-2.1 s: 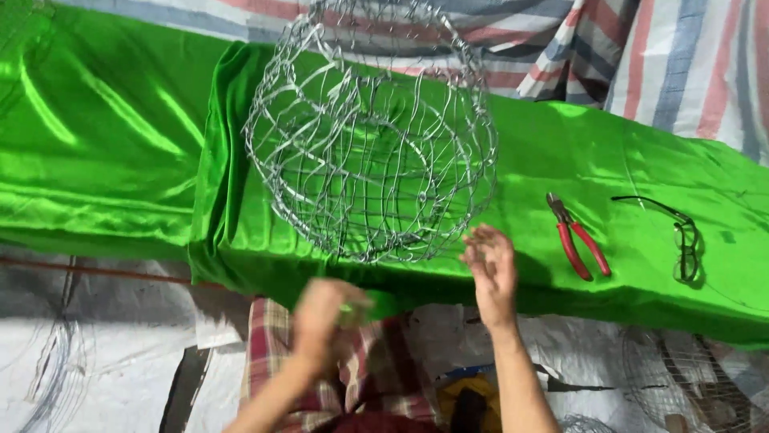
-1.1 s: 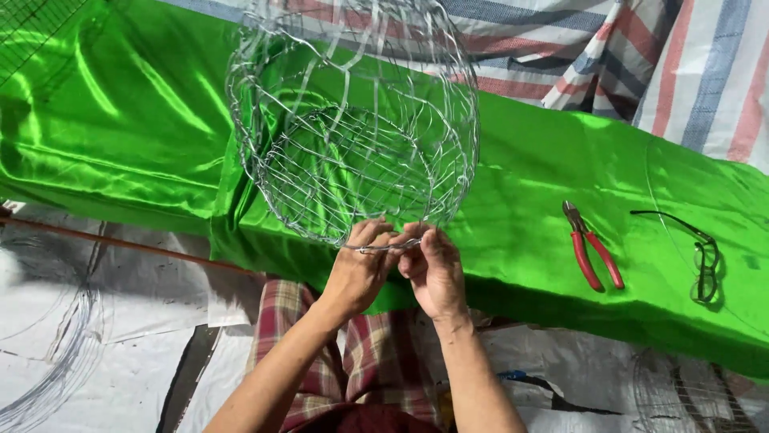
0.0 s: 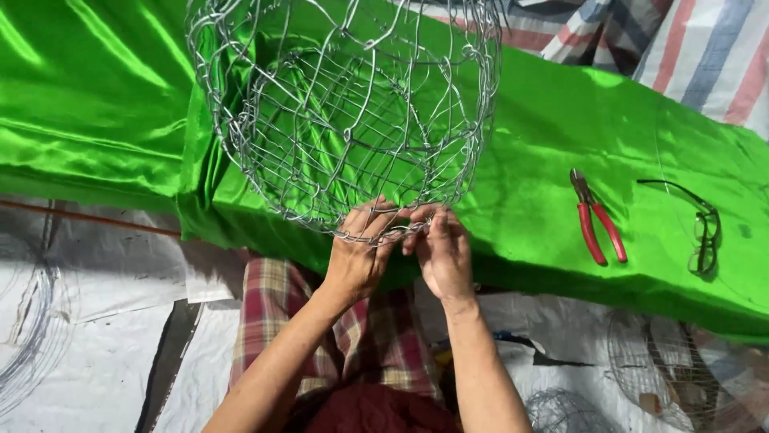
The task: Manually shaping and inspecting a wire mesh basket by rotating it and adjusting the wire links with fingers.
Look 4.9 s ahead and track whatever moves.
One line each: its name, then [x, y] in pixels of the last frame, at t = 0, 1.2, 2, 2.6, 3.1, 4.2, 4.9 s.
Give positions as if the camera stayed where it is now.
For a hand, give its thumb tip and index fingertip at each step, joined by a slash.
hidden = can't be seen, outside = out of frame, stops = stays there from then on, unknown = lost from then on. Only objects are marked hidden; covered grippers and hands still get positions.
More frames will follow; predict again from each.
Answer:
silver wire mesh basket: [346, 94] [359, 92] [360, 96] [368, 90] [377, 88] [369, 82] [374, 77]
left hand: [401, 233]/[402, 214] [397, 249]/[399, 223] [390, 260]/[387, 257] [380, 261]/[390, 249] [390, 263]/[395, 231] [382, 257]/[395, 230] [376, 254]/[406, 220]
right hand: [444, 213]/[418, 216] [399, 239]/[413, 229] [417, 237]/[406, 232] [410, 270]/[434, 244] [405, 258]/[412, 255] [398, 248]/[406, 253] [392, 252]/[421, 232]

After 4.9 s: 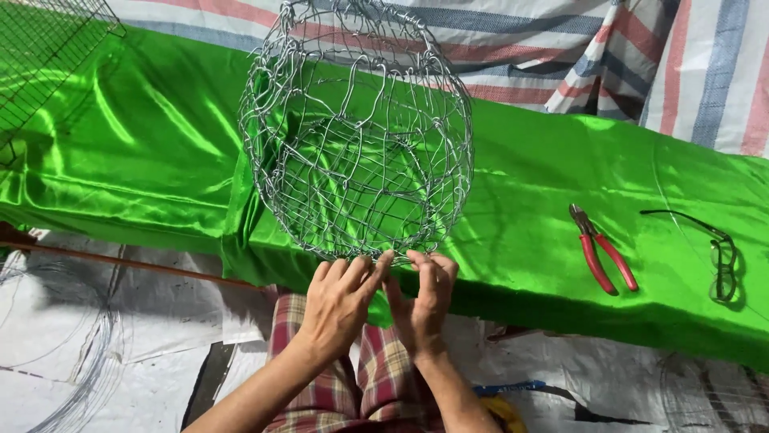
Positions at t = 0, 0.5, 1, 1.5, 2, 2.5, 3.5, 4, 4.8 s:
silver wire mesh basket: [357, 127] [352, 129] [358, 134] [354, 131] [349, 127] [345, 132] [338, 126] [341, 121] [355, 126]
left hand: [369, 278]/[391, 243] [367, 269]/[379, 265] [371, 264]/[375, 259] [374, 265]/[383, 268] [373, 251]/[375, 260] [368, 249]/[372, 253] [349, 252]/[359, 247] [349, 255]/[362, 255] [347, 263]/[354, 255]
right hand: [381, 274]/[406, 255] [391, 270]/[403, 256] [381, 258]/[402, 259] [396, 257]/[401, 259] [394, 249]/[395, 251] [383, 244]/[389, 247] [369, 257]/[375, 247] [395, 254]/[375, 245] [439, 243]/[444, 233]

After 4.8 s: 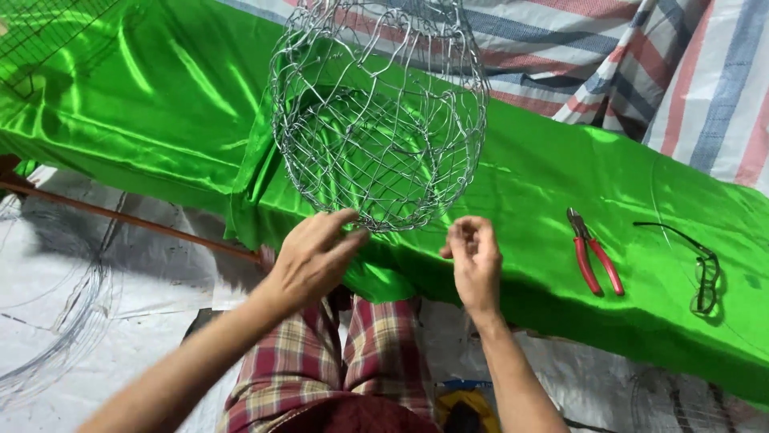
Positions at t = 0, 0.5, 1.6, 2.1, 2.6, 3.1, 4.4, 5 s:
silver wire mesh basket: [380, 103] [379, 91] [370, 102] [366, 102] [359, 104] [355, 101] [347, 86] [427, 95]
left hand: [356, 238]/[364, 231] [385, 238]/[363, 213] [398, 257]/[392, 220] [398, 256]/[391, 216] [390, 251]/[380, 220] [414, 222]/[411, 203] [391, 196]/[383, 212] [412, 218]/[396, 221]
right hand: [448, 229]/[453, 220] [394, 220]/[402, 217] [398, 229]/[405, 209] [389, 215]/[404, 210] [413, 229]/[429, 218] [410, 216]/[422, 197] [393, 209]/[392, 195] [400, 226]/[402, 207]

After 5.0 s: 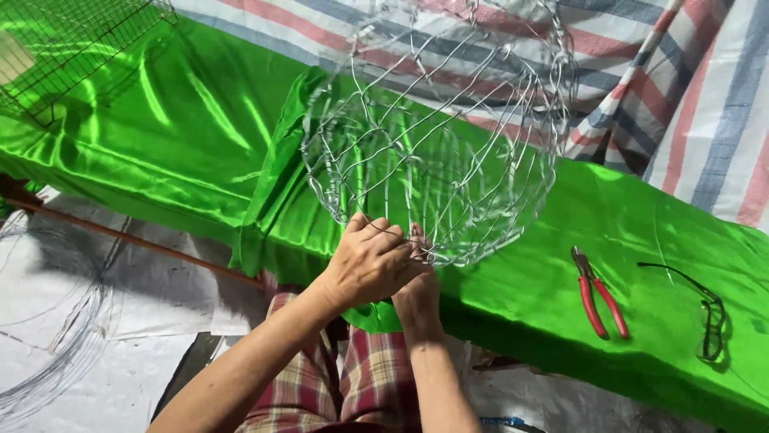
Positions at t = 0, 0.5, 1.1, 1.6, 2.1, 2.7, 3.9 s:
silver wire mesh basket: [439, 126] [403, 137] [413, 149] [418, 147] [421, 150] [414, 152] [408, 147]
left hand: [423, 251]/[406, 253] [382, 247]/[349, 237] [389, 294]/[385, 269] [403, 273]/[388, 251] [402, 279]/[393, 263] [415, 314]/[405, 276] [411, 270]/[410, 258]
right hand: [408, 251]/[410, 232] [398, 294]/[400, 272] [405, 275]/[411, 271] [410, 267]/[416, 271] [415, 257]/[424, 267] [435, 278]/[451, 261] [426, 267]/[441, 263]

